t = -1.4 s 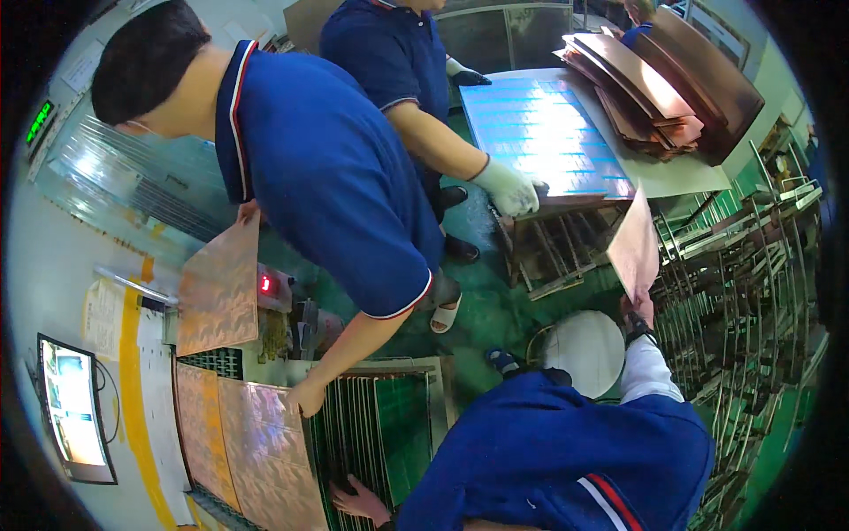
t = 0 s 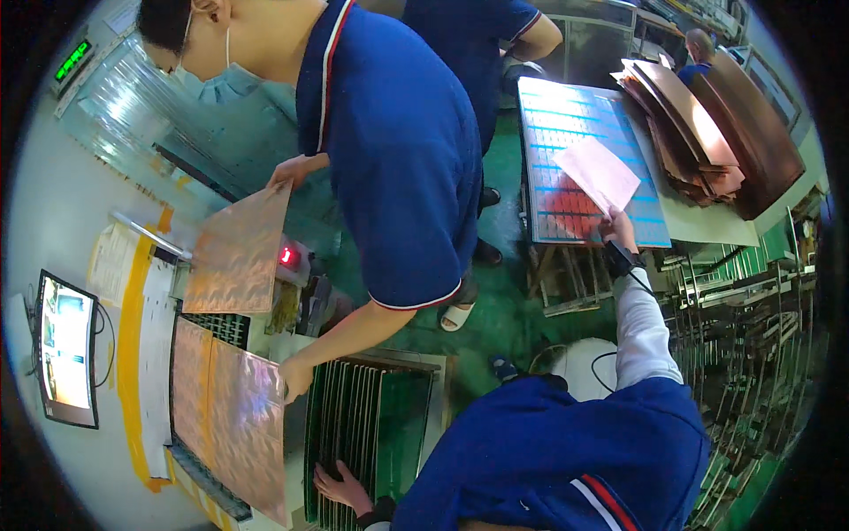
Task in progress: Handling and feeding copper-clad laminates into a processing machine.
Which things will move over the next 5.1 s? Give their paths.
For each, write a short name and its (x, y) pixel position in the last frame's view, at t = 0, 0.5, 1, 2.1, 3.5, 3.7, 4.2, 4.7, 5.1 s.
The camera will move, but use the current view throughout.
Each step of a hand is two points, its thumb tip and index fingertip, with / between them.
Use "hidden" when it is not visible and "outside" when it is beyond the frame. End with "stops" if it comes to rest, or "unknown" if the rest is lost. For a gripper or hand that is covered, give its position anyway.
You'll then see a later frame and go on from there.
small copper sheet: (598, 175) (609, 166) (616, 163) (511, 87) hidden hidden hidden hidden hidden
left hand: (337, 463)/(316, 465) (337, 461)/(316, 463) (336, 461)/(316, 463) (337, 461)/(316, 463) (349, 455)/(321, 457) (350, 453)/(322, 456) (351, 450)/(322, 454) (352, 450)/(325, 452) (362, 453)/(350, 449)
right hand: (612, 203)/(609, 207) (615, 197)/(614, 192) (614, 199)/(611, 192) (589, 200)/(581, 199) (387, 383)/(367, 368) (371, 410)/(345, 395) (365, 425)/(340, 410) (364, 425)/(340, 409) (374, 421)/(356, 406)

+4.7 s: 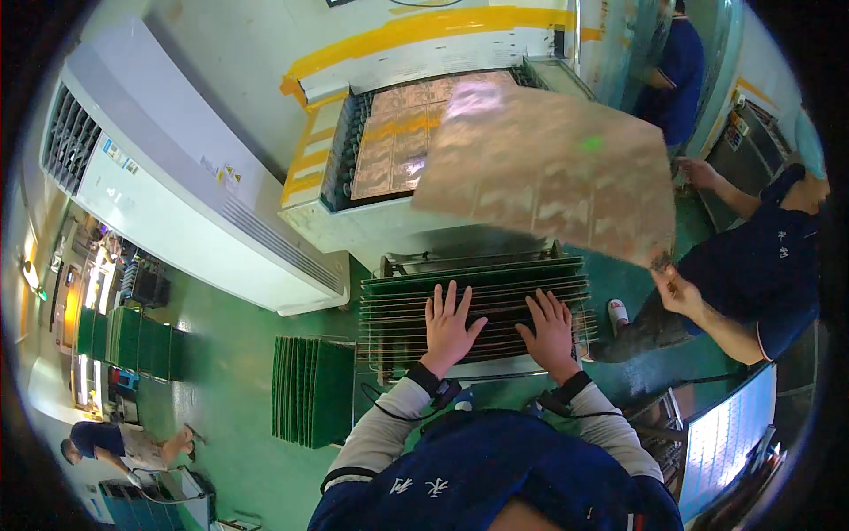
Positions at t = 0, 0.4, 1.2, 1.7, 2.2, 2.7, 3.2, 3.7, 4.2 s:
large patterned copper-clad panel: (547, 170) (547, 170) (547, 170) (547, 170) (547, 170) (547, 170) (547, 170) (469, 204) (468, 203)
left hand: (483, 319)/(468, 288) (474, 325)/(473, 310) (484, 319)/(468, 290) (483, 318)/(468, 290) (484, 318)/(468, 292) (484, 318)/(470, 289) (480, 313)/(464, 285) (444, 266)/(449, 267) (443, 267)/(447, 265)

